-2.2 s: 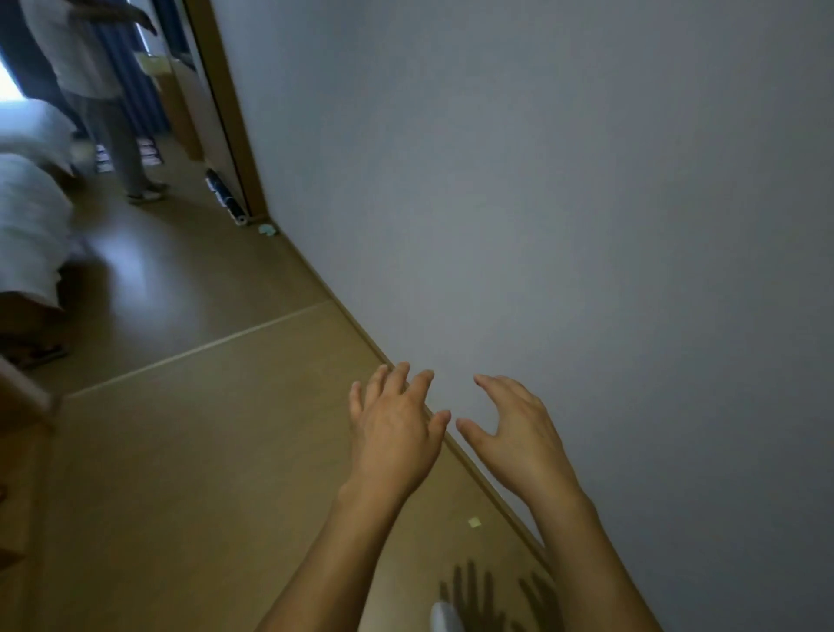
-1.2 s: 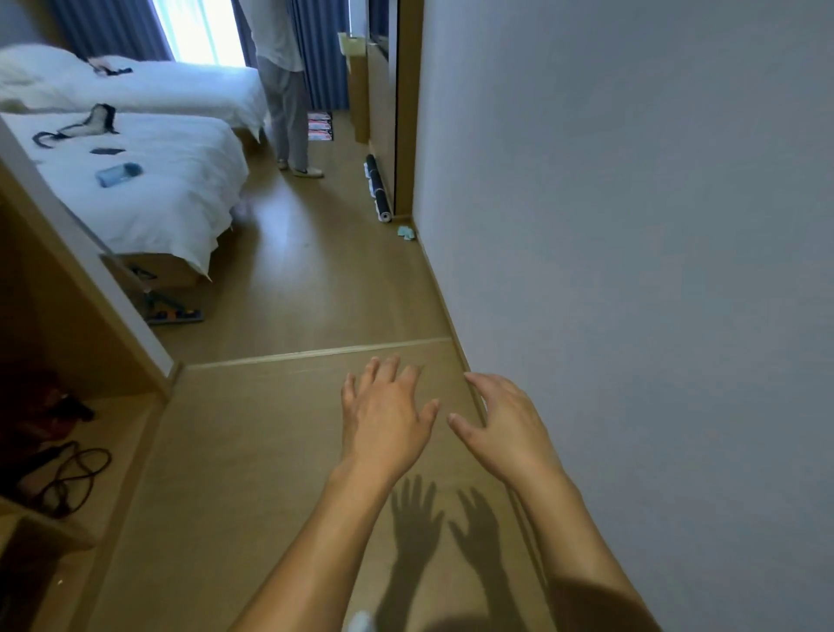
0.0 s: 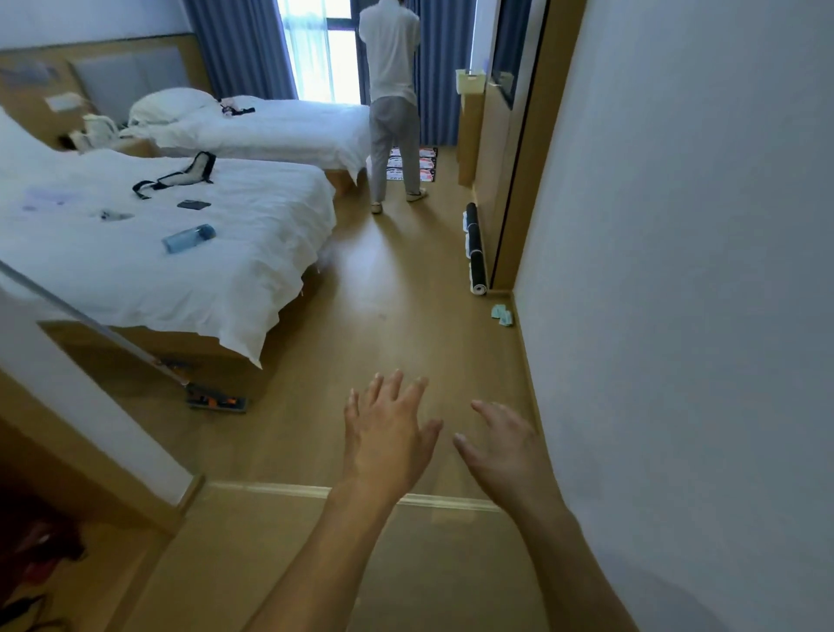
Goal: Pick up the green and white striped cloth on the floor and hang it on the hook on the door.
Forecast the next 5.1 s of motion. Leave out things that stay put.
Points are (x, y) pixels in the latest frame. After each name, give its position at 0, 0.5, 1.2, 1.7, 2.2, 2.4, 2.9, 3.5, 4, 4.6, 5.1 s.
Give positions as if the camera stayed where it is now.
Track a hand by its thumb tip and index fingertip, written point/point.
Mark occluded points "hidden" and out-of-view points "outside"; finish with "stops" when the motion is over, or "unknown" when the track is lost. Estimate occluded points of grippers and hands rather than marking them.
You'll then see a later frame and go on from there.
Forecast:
green and white striped cloth: (502, 314) (502, 314) (502, 314) (502, 314) (502, 314) (502, 314) (502, 314) (503, 314) (488, 295) (515, 214) (525, 176)
left hand: (441, 410)/(424, 367) (452, 275)/(447, 254) (452, 208)/(449, 199) (477, 194)/(475, 189) (485, 204)/(488, 201) (484, 220)/(487, 219) (482, 282)/(485, 281) (496, 313)/(498, 315) (493, 287)/(494, 288) (513, 202)/(515, 202) (530, 152)/(531, 152)
right hand: (454, 430)/(471, 396) (453, 289)/(471, 273) (459, 221)/(471, 215) (492, 206)/(501, 206) (501, 211)/(506, 216) (499, 225)/(504, 229) (492, 288)/(494, 291) (499, 322)/(504, 318) (493, 293)/(495, 293) (518, 212)/(520, 210) (536, 174)/(539, 170)

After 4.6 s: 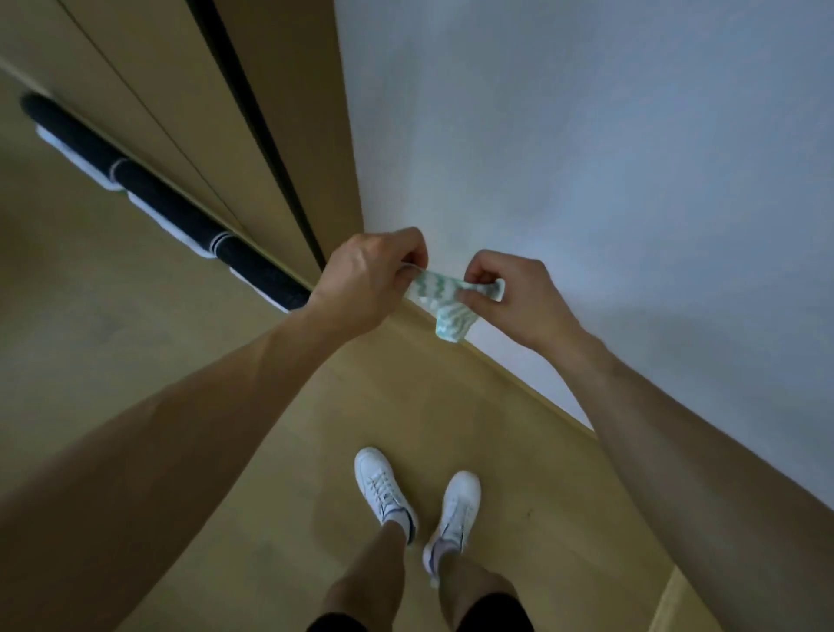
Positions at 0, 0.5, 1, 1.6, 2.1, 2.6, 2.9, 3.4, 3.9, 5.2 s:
green and white striped cloth: (450, 302) outside hidden hidden hidden hidden hidden hidden hidden hidden
left hand: (412, 269)/(416, 265) outside unknown
right hand: (463, 295)/(471, 290) outside unknown

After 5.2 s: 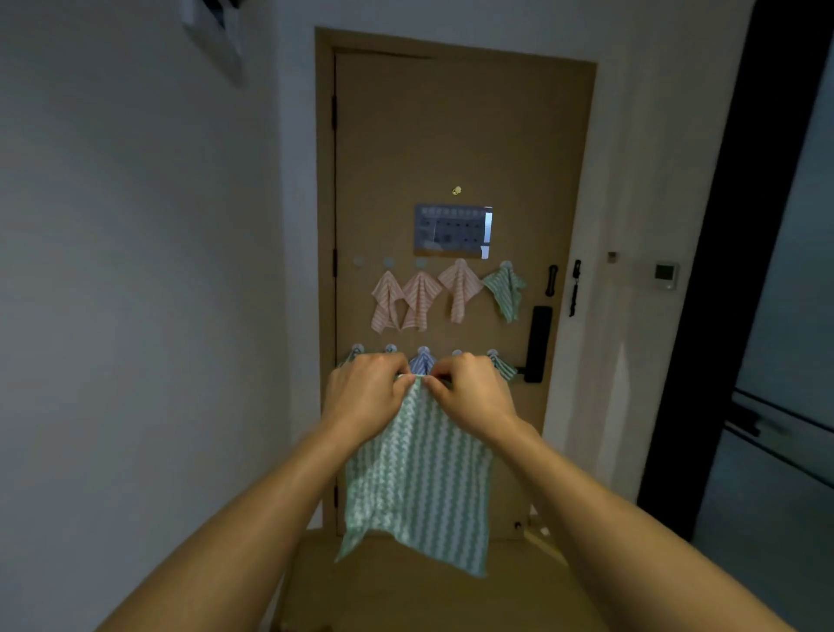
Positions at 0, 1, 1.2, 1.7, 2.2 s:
green and white striped cloth: (417, 476) (365, 339) (361, 328) (359, 304) (359, 293)
left hand: (414, 370)/(404, 378) (357, 298)/(354, 305) (353, 290)/(352, 296) (352, 277)/(351, 283) (352, 262)/(351, 265)
right hand: (424, 374)/(441, 397) (367, 300)/(372, 309) (365, 292)/(370, 297) (368, 278)/(372, 285) (372, 261)/(371, 262)

